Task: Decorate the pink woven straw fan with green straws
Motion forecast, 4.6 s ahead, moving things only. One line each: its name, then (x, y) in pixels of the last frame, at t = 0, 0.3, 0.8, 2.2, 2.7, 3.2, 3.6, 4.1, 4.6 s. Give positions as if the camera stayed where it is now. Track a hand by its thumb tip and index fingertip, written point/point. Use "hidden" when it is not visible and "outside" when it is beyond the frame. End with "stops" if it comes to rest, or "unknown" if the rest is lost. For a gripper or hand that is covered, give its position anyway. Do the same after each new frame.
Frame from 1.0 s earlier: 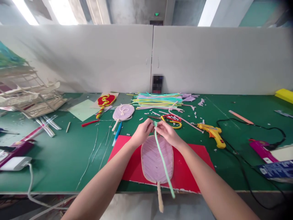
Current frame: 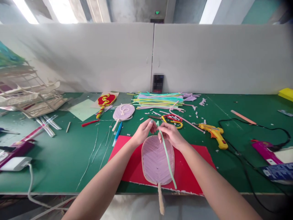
light green fuzzy straw: (167, 154) (171, 154) (152, 158) (161, 159) (171, 149) (159, 124) (160, 126) (160, 129) (160, 131)
left hand: (154, 121)/(155, 128) (156, 124)/(154, 130) (156, 125)/(153, 132) (158, 126)/(156, 132) (154, 123)/(153, 127) (156, 124)/(155, 130) (158, 127)/(157, 132) (158, 126)/(158, 133) (158, 129)/(157, 134)

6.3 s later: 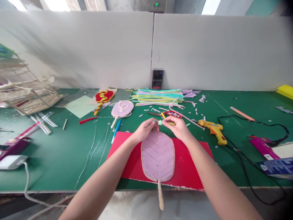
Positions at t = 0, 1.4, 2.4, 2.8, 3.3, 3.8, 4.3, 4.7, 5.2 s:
light green fuzzy straw: (160, 123) (167, 133) (164, 129) (165, 133) (166, 136) (165, 134) (159, 124) stops
left hand: (156, 121)/(159, 126) (161, 130)/(159, 135) (160, 127)/(157, 131) (159, 129)/(156, 133) (159, 130)/(156, 135) (159, 130)/(156, 135) (159, 125)/(156, 129) (156, 120)/(157, 126) (157, 122)/(156, 124)
right hand: (163, 122)/(163, 123) (163, 125)/(162, 128) (162, 126)/(160, 126) (162, 130)/(157, 127) (162, 131)/(158, 131) (161, 131)/(159, 132) (163, 125)/(160, 123) stops

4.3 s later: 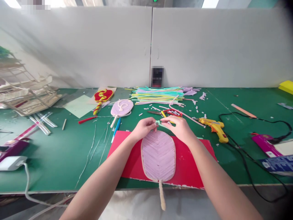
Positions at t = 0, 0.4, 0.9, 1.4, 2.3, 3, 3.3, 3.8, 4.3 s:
light green fuzzy straw: (159, 123) (159, 121) (160, 122) (190, 127) (179, 102) (177, 103) (174, 102) (178, 97) (176, 102)
left hand: (159, 123)/(156, 128) (155, 118)/(157, 125) (157, 120)/(156, 122) (157, 123)/(158, 124) (158, 121)/(158, 124) (157, 122)/(156, 122) stops

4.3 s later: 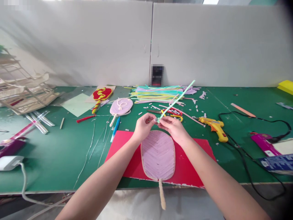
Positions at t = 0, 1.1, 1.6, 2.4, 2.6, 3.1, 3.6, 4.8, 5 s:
light green fuzzy straw: (177, 100) (178, 97) (176, 95) (171, 97) (174, 99) (171, 101) (170, 103) (177, 100) (173, 102)
left hand: (158, 119)/(156, 120) (155, 120)/(157, 120) (155, 120)/(157, 120) (153, 124)/(156, 125) (155, 122)/(158, 121) (156, 123)/(159, 123) (157, 125)/(160, 124) (158, 119)/(157, 119) (158, 120)/(158, 119)

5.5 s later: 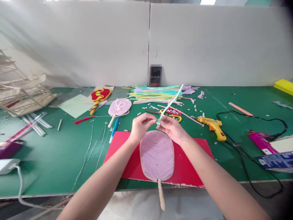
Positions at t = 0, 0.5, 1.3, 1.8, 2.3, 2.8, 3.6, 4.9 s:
light green fuzzy straw: (172, 102) (175, 98) (173, 97) (171, 101) (172, 99) (168, 102) (173, 100) (162, 103)
right hand: (160, 122)/(161, 121) (159, 122)/(160, 121) (158, 122)/(159, 121) (157, 121)/(159, 120) (158, 122)/(159, 121) (160, 118)/(159, 119) (160, 118)/(160, 120) (163, 117)/(159, 120)

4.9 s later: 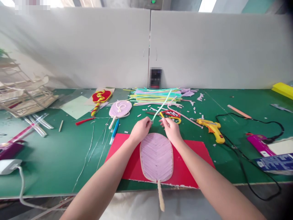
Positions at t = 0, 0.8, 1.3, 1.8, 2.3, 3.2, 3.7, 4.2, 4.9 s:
light green fuzzy straw: (162, 106) (161, 109) (158, 108) (157, 109) (163, 111) (163, 111) (168, 108) (179, 112) (175, 109)
red rectangular board: (159, 161) (159, 161) (159, 161) (159, 161) (158, 159) (155, 153) stops
right hand: (163, 119)/(160, 122) (168, 127)/(170, 135) (166, 124)/(170, 133) (166, 122)/(170, 132) (169, 126)/(175, 136) (166, 123)/(170, 130) (157, 119)/(155, 120) stops

